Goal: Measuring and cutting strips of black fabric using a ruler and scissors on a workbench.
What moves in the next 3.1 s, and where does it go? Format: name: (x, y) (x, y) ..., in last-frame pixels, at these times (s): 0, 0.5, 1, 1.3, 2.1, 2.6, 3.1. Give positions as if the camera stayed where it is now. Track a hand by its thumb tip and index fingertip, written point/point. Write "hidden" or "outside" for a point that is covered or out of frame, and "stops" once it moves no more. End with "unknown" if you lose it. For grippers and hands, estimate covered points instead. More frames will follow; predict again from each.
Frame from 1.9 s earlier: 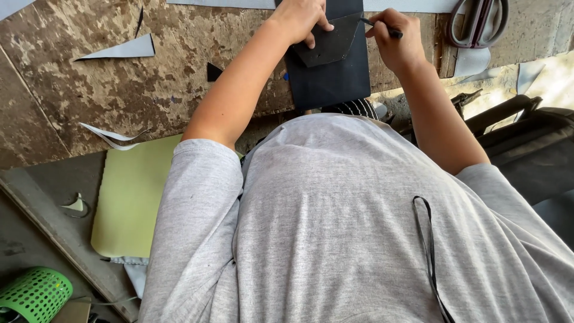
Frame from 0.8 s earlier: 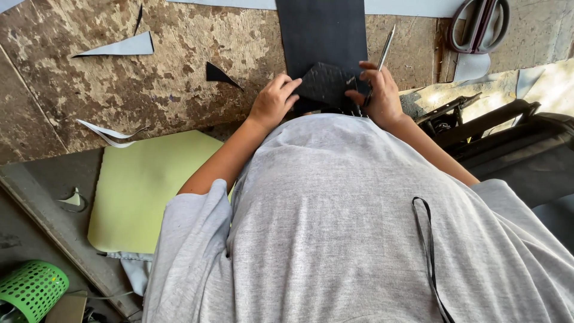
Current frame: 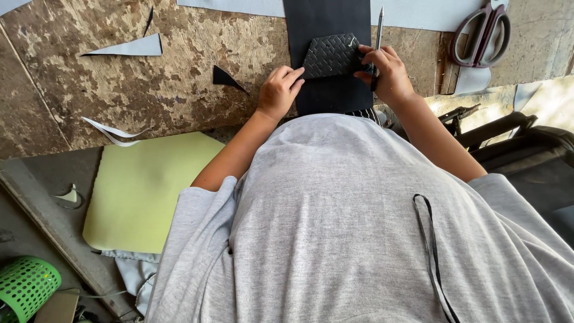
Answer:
black woven-texture template piece: (332, 57) (331, 55) (330, 55) (331, 55) (333, 55) (336, 50) (341, 49)
silver and black pen: (378, 45) (376, 45) (376, 45) (376, 45) (376, 47) (382, 45) (387, 29)
left hand: (301, 80)/(303, 69) (301, 80)/(303, 69) (301, 80)/(302, 70) (301, 80)/(303, 70) (310, 78)/(308, 68) (334, 69)/(350, 60) (338, 71)/(348, 65)
right hand: (356, 71)/(364, 62) (357, 67)/(364, 60) (357, 66)/(365, 61) (358, 66)/(365, 61) (358, 67)/(367, 62) (361, 65)/(371, 61) (377, 15)/(368, 30)

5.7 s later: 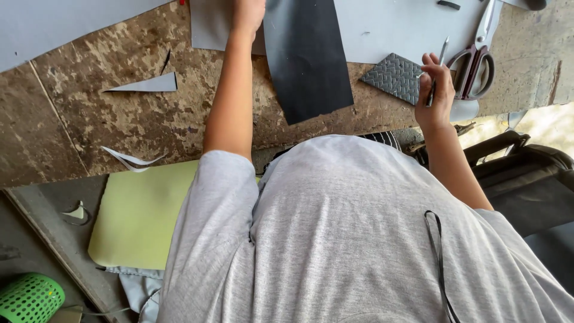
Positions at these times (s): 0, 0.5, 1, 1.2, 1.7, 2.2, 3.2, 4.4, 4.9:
long black fabric strip: hidden hidden outside outside outside (335, 29) (235, 83) (280, 93) (280, 93)
silver and black pen: (438, 70) outside outside outside outside outside (455, 51) (414, 72) (406, 79)
long yellow ruler: hidden outside outside outside outside outside (417, 25) (345, 84) (330, 101)
right hand: (429, 75)/(423, 70) outside outside outside outside outside (402, 67)/(441, 54) (386, 98)/(389, 79) (378, 102)/(380, 88)

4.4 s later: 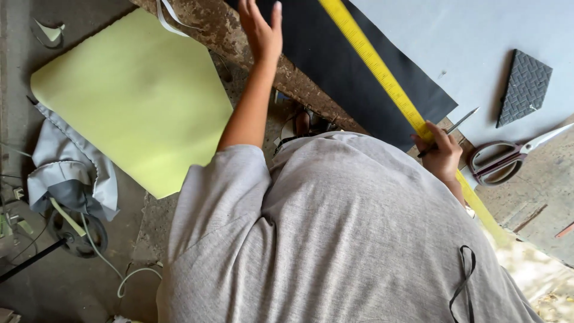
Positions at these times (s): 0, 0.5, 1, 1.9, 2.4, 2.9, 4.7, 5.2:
long black fabric strip: (359, 67) (359, 67) (359, 67) (359, 67) (359, 67) (359, 67) hidden (429, 86)
silver and black pen: (450, 131) (439, 132) (465, 147) (475, 147) outside hidden hidden (480, 106)
long yellow ruler: (399, 97) (377, 100) (384, 94) (382, 88) (322, 54) (321, 49) outside (566, 211)
left hand: (277, 3)/outside (283, 4)/outside outside (295, 20)/outside (301, 28)/outside (301, 22)/outside unknown
right hand: (414, 136)/(429, 122) (404, 135)/(415, 125) (425, 142)/(436, 139) (469, 142)/(472, 131) outside outside (566, 130)/outside (505, 80)/(546, 73)

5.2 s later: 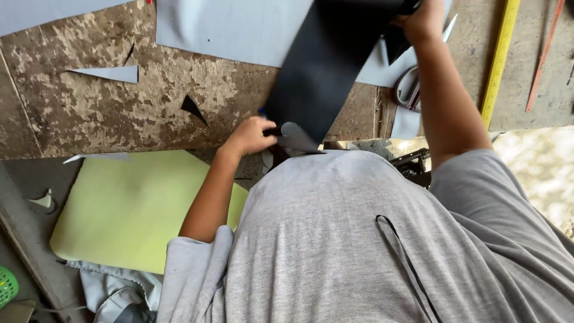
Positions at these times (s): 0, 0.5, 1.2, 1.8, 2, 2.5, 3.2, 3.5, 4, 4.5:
black woven-texture template piece: (397, 45) (415, 23) (325, 62) (321, 63) (317, 55) (322, 52) (322, 50) (323, 50) (331, 49) (342, 54)
long black fabric strip: (325, 67) (324, 83) (320, 97) (318, 100) (326, 90) stops
silver and black pen: (384, 49) (372, 40) (350, 23) (345, 25) (344, 24) (350, 15) (351, 19) (350, 21) (355, 24) (418, 50)
left hand: (275, 139)/(278, 127) (315, 159)/(315, 155) (294, 88)/(282, 78) (296, 112)/(282, 103) (295, 74)/(292, 61) (295, 47)/(297, 30) (296, 45)/(295, 23) (295, 39)/(296, 22) (317, 43)/(333, 34) (320, 53)/(341, 38)
right hand: (386, 18)/outside (447, 14)/outside (342, 83)/(344, 56) (330, 87)/(342, 57) (328, 81)/(340, 49) (331, 76)/(343, 45) (332, 72)/(345, 45) (332, 73)/(345, 45) (334, 71)/(347, 40) (387, 48)/(424, 25)

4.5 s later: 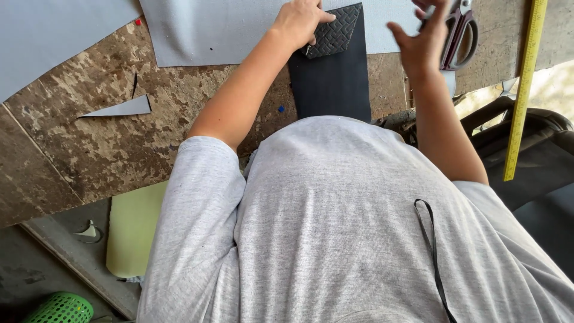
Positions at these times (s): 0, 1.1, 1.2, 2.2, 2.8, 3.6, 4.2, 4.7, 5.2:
black woven-texture template piece: (334, 32) (334, 25) (334, 26) (324, 20) (316, 21) (324, 20) (317, 45) (327, 86) (318, 30)
silver and black pen: (425, 16) (363, 20) (365, 20) (289, 49) (279, 42) outside (401, 36) (370, 60) (362, 13)
left hand: (310, 38)/(330, 15) (314, 34)/(324, 10) (314, 35)/(325, 11) (303, 20)/outside (324, 3)/(307, 11) (326, 5)/(315, 1) (305, 48)/(320, 19) (296, 99)/(297, 79) (290, 55)/(293, 46)
right hand: (387, 20)/outside (345, 45)/(356, 35) (346, 45)/(357, 36) (302, 43)/(299, 35) (312, 52)/(311, 50) outside (403, 37)/(400, 34) (343, 106)/(362, 86) (345, 45)/(355, 34)

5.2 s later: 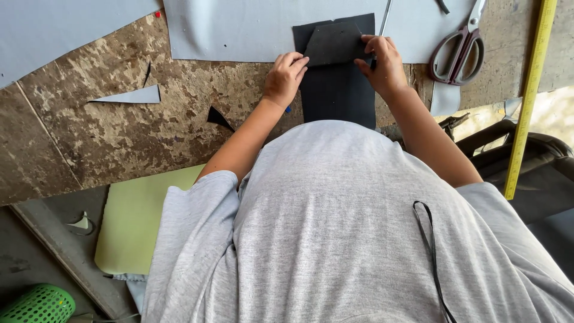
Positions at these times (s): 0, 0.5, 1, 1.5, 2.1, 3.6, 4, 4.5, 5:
black woven-texture template piece: (334, 45) (332, 43) (352, 16) (348, 61) (319, 68) (326, 83) (321, 83) (322, 81) (308, 67)
silver and black pen: (382, 31) (379, 26) (389, 63) (425, 18) (397, 30) stops
maroon-handled scissors: (465, 39) (465, 39) (465, 39) (465, 39) (461, 34) (380, 101) (376, 102) (380, 94) (476, 57)
left hand: (304, 67)/(307, 58) (303, 66)/(306, 58) (363, 51)/outside (355, 61)/(356, 26) (341, 65)/(332, 30) (342, 85)/(332, 56) (340, 85)/(330, 57) (339, 82)/(326, 52) (321, 30)/(312, 42)
right hand: (358, 61)/(369, 52) (356, 59)/(368, 52) (352, 70)/(376, 67) (413, 53)/(392, 24) (444, 65)/(456, 38) (362, 138)/(379, 88) (359, 133)/(375, 91) (360, 119)/(376, 86) (455, 59)/(484, 60)

